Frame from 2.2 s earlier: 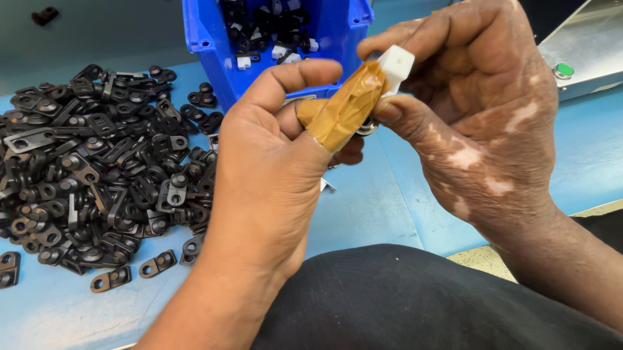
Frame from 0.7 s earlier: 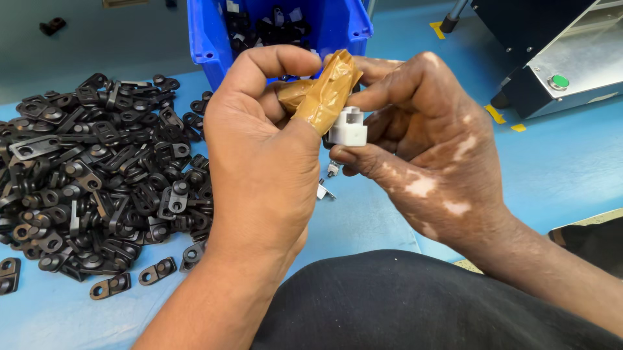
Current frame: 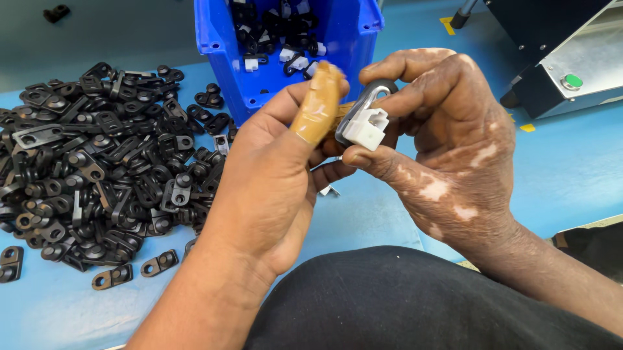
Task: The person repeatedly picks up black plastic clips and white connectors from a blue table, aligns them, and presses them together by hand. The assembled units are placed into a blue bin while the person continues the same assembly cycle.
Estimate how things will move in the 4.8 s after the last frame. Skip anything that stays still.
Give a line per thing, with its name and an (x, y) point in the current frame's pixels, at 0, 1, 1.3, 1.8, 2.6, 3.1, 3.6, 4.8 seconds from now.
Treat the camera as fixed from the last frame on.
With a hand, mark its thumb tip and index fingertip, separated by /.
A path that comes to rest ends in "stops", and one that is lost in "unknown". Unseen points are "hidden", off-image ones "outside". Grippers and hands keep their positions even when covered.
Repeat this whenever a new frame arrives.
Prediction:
white plastic connector: (365, 128) (326, 17) hidden hidden hidden hidden hidden hidden
black plastic clip: (358, 109) (313, 18) hidden hidden hidden hidden hidden hidden
white plastic connector: (327, 191) (327, 191) (324, 201) (381, 153) (374, 121) (381, 108) (392, 99) (383, 99)
black plastic clip: hidden (273, 143) (276, 145) (333, 134) (345, 124) (375, 140) (371, 113) (362, 125)
left hand: (314, 86)/(340, 104) (270, 160)/(268, 152) (264, 149)/(264, 137) (313, 149)/(319, 130) (318, 118)/(354, 131) (344, 142)/(361, 86) (358, 107)/(353, 75) (339, 93)/(357, 118)
right hand: (356, 164)/(392, 106) (363, 89)/(379, 26) (340, 213)/(316, 197) (377, 177)/(375, 154) (379, 136)/(384, 103) (378, 121)/(374, 89) (388, 125)/(401, 77) (379, 125)/(374, 91)

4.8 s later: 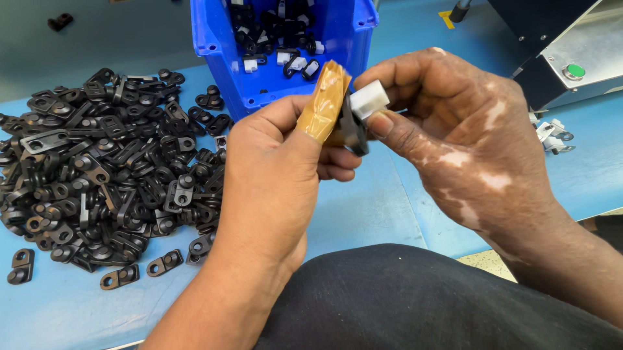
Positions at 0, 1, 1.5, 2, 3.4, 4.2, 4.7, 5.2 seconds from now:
white plastic connector: (369, 100) (412, 50) (401, 83) (417, 93) (418, 93) (422, 123) (400, 131) (343, 100)
black plastic clip: (352, 126) (378, 60) (366, 132) (376, 110) (361, 62) (401, 99) (401, 95) (323, 93)
bunch of white connectors: (553, 135) (553, 135) (553, 135) (553, 135) (553, 135) (553, 135) (553, 135) (534, 128)
left hand: (329, 94)/(349, 118) (378, 87)/outside (366, 72)/(358, 58) (366, 63)/(358, 72) (368, 85)/(333, 51) (354, 73)/(360, 61) (388, 104)/(377, 71) (306, 123)/(315, 134)
right hand: (368, 127)/(364, 92) (410, 95)/(421, 49) (374, 117)/(426, 51) (378, 120)/(445, 56) (390, 111)/(409, 79) (366, 175)/(448, 91) (368, 182)/(437, 80) (324, 144)/(315, 71)

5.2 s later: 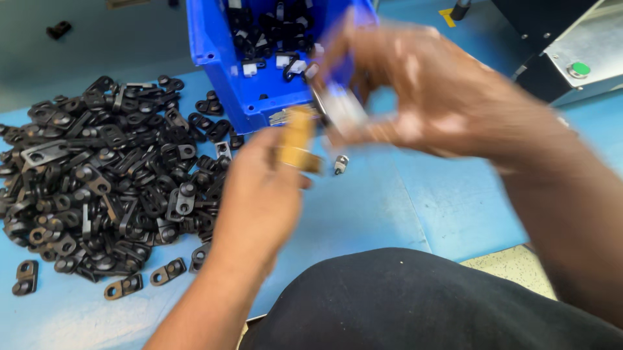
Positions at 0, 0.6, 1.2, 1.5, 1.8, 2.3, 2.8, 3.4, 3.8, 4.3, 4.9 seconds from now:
white plastic connector: hidden hidden hidden hidden hidden hidden hidden hidden (178, 239) (234, 157) (429, 118)
black plastic clip: (167, 272) (167, 272) (167, 272) (167, 272) (167, 272) (167, 272) (167, 272) (139, 232) (212, 206) (266, 164) (386, 125)
white plastic connector: (341, 164) (341, 164) (338, 173) (340, 173) (337, 173) (338, 182) stops
bunch of white connectors: (537, 132) (527, 124) (428, 161) (428, 161) (403, 160) (370, 161) (334, 176) (349, 191) stops
left hand: (306, 132)/(315, 141) (346, 185)/(342, 145) (347, 211)/(346, 175) (344, 210)/(346, 175) (340, 207)/(345, 174) (289, 232)/(285, 211) (160, 298)/(137, 278) (107, 263)/(96, 237) (143, 209)/(166, 196) (215, 183)/(244, 178) (416, 152)/(411, 113)
right hand: (325, 154)/(314, 81) (491, 123)/(532, 119) (439, 118)/(464, 97) (436, 99)/(437, 98) (389, 170)/(390, 160) (350, 164)/(356, 156) (308, 195)/(310, 176) (283, 175)/(285, 157) (169, 242)/(180, 221) (233, 172)/(230, 142) (427, 137)/(416, 111)

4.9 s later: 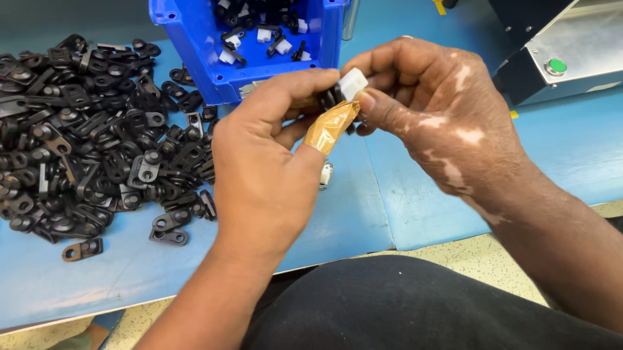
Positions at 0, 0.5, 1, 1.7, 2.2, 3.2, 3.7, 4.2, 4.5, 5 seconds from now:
white plastic connector: (352, 84) (247, 76) (136, 99) (23, 65) (55, 73) (226, 136) hidden hidden hidden hidden
black plastic clip: (334, 97) (266, 124) (198, 125) (153, 56) (134, 32) (255, 120) hidden hidden hidden hidden
white plastic connector: (311, 163) (311, 163) (311, 163) (311, 163) (311, 163) (311, 163) (307, 169) (291, 116) (288, 97) (280, 98)
black plastic clip: hidden hidden hidden hidden hidden hidden (167, 143) (165, 161) (167, 144) (151, 115)
left hand: (336, 117)/(333, 76) (211, 80)/(228, 66) (100, 85)/(111, 80) outside outside/(3, 33) (161, 194)/(162, 178) (182, 154)/(171, 139) (166, 146)/(172, 126) (150, 118)/(167, 104) (127, 110)/(173, 113)
right hand: (350, 103)/(344, 78) (226, 114)/(254, 63) (100, 132)/(147, 70) outside/(6, 40) (24, 109)/(70, 58) (230, 176)/(220, 138) (263, 188)/(271, 167) (201, 137)/(213, 117) (178, 115)/(192, 90) (136, 123)/(126, 79)

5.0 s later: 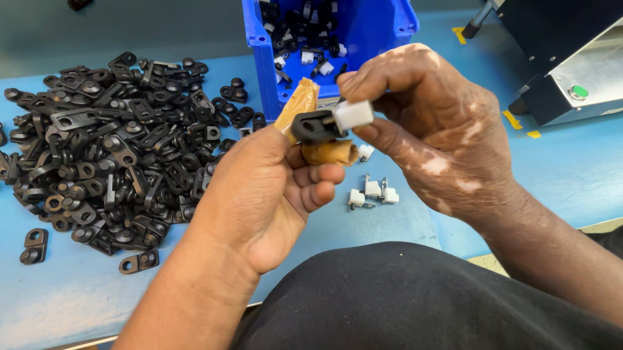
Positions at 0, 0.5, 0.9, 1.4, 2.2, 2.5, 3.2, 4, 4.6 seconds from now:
white plastic connector: (353, 115) (341, 152) hidden (334, 109) hidden (534, 89) hidden (450, 152) (448, 138)
black plastic clip: (314, 126) (325, 141) (351, 73) (332, 144) (358, 103) (420, 98) (446, 123) (386, 141) (387, 135)
left hand: (297, 122)/(331, 125) (308, 133)/(327, 130) (379, 88)/(356, 32) (335, 80)/(326, 73) (330, 58)/(342, 47) (413, 47)/(410, 55) (432, 105)/(427, 60) (398, 80)/(376, 60) (403, 81)/(392, 64)
right hand: (360, 131)/(366, 94) (350, 151)/(346, 121) (385, 88)/(377, 55) (345, 125)/(376, 66) (394, 106)/(432, 74) (440, 99)/(478, 71) (459, 124)/(480, 104) (391, 163)/(423, 119) (379, 165)/(439, 99)

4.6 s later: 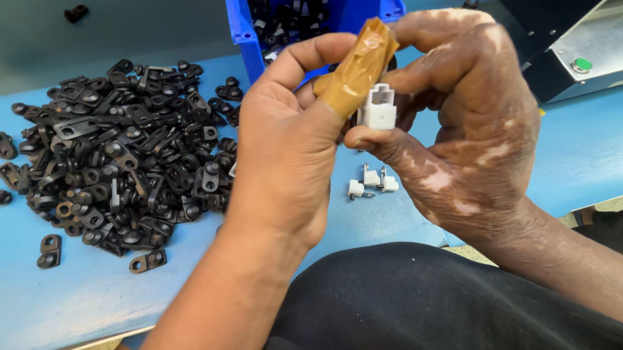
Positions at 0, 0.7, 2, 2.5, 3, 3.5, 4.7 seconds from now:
white plastic connector: (379, 108) (380, 86) hidden hidden hidden hidden hidden
black plastic clip: (356, 117) (368, 69) hidden hidden hidden hidden hidden
white plastic connector: (359, 143) (359, 143) (363, 122) (351, 102) (351, 84) (345, 95) (372, 66)
black plastic clip: hidden hidden (301, 148) (304, 138) (333, 115) (324, 107) (346, 91)
left hand: (366, 62)/(359, 46) (330, 44)/(344, 38) (325, 150)/(320, 134) (306, 110)/(316, 94) (306, 99)/(328, 104) (311, 92)/(328, 98) (344, 51)/(345, 30)
right hand: (348, 146)/(402, 77) (369, 139)/(426, 55) (368, 135)/(370, 114) (343, 108)/(348, 91) (352, 102)/(356, 63) (349, 103)/(344, 76) (361, 99)/(398, 50)

